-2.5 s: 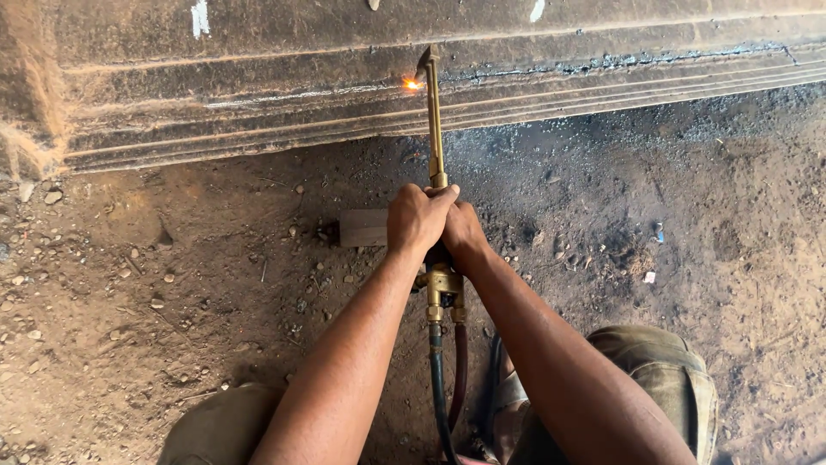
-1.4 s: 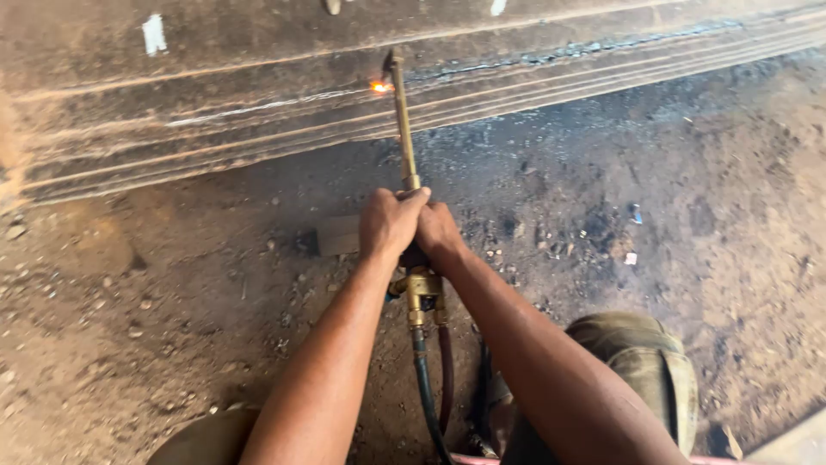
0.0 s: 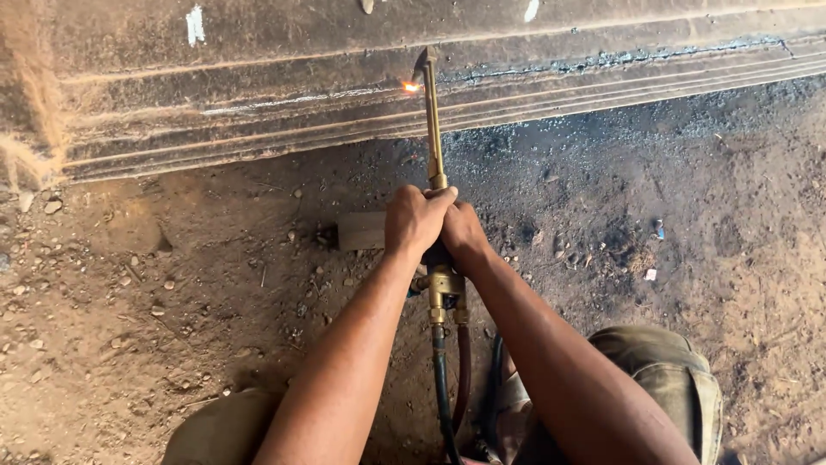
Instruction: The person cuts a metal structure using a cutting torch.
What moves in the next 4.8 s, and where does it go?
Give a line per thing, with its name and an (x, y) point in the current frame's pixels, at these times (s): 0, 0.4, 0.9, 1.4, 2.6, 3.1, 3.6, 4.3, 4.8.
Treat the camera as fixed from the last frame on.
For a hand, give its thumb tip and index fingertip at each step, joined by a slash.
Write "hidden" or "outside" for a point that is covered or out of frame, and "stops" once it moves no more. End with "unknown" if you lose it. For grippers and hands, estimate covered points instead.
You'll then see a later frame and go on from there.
left hand: (454, 189)/(439, 208) (453, 190)/(437, 212) (454, 189)/(439, 212) (453, 190)/(438, 213) (454, 188)/(432, 207) (453, 189)/(430, 207) (453, 187)/(421, 201) (452, 182)/(437, 201) (454, 188)/(441, 208)

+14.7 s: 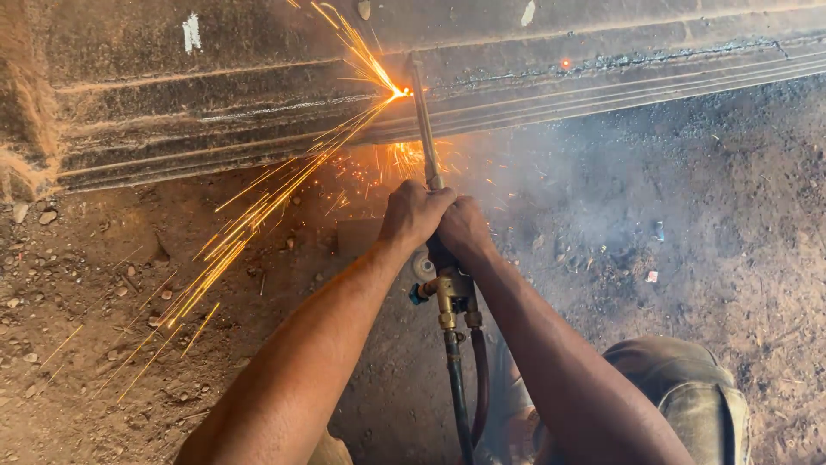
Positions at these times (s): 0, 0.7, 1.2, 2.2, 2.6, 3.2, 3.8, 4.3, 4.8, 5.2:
brass cutting torch with hoses: (436, 190) (437, 190) (434, 189) (435, 189) (434, 188) (436, 188) (439, 179) (532, 143) (593, 250) (595, 250)
left hand: (451, 191)/(435, 205) (451, 192)/(435, 204) (449, 190)/(434, 202) (447, 191)/(429, 206) (450, 190)/(426, 199) (450, 189)/(430, 198) (454, 180)/(444, 200) (430, 232)/(392, 173) (333, 297)/(271, 234) (343, 307)/(280, 245)
right hand: (435, 218)/(436, 217) (435, 208)/(435, 222) (431, 209)/(431, 214) (434, 201)/(432, 217) (431, 210)/(435, 214) (431, 201)/(430, 213) (434, 190)/(431, 199) (504, 186)/(498, 178) (559, 271)/(551, 261) (557, 272)/(550, 260)

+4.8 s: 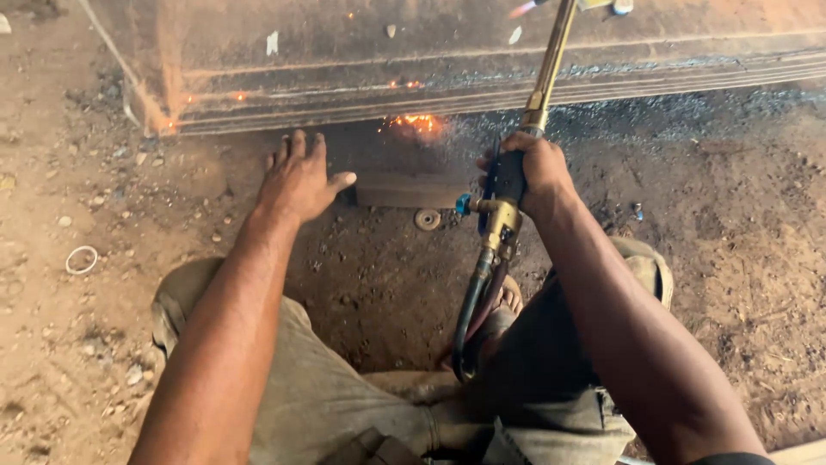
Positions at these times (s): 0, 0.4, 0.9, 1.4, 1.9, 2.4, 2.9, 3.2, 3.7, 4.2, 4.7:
brass cutting torch with hoses: (532, 127) (534, 128) (513, 126) (349, 129) (443, 101) (431, 122) stops
left hand: (352, 177)/(316, 133) (358, 181)/(321, 137) (384, 207)/(359, 182) (341, 222)/(322, 225) (413, 123)/(398, 131) (435, 125)/(428, 144) (436, 124)/(434, 146) (441, 112)/(436, 139) stops
right hand: (508, 145)/(505, 143) (508, 147)/(505, 144) (487, 145)/(485, 144) (346, 163)/(351, 156) (422, 117)/(428, 118) (428, 125)/(423, 135) (431, 129)/(425, 143) (434, 121)/(425, 139) (438, 125)/(431, 142) stops

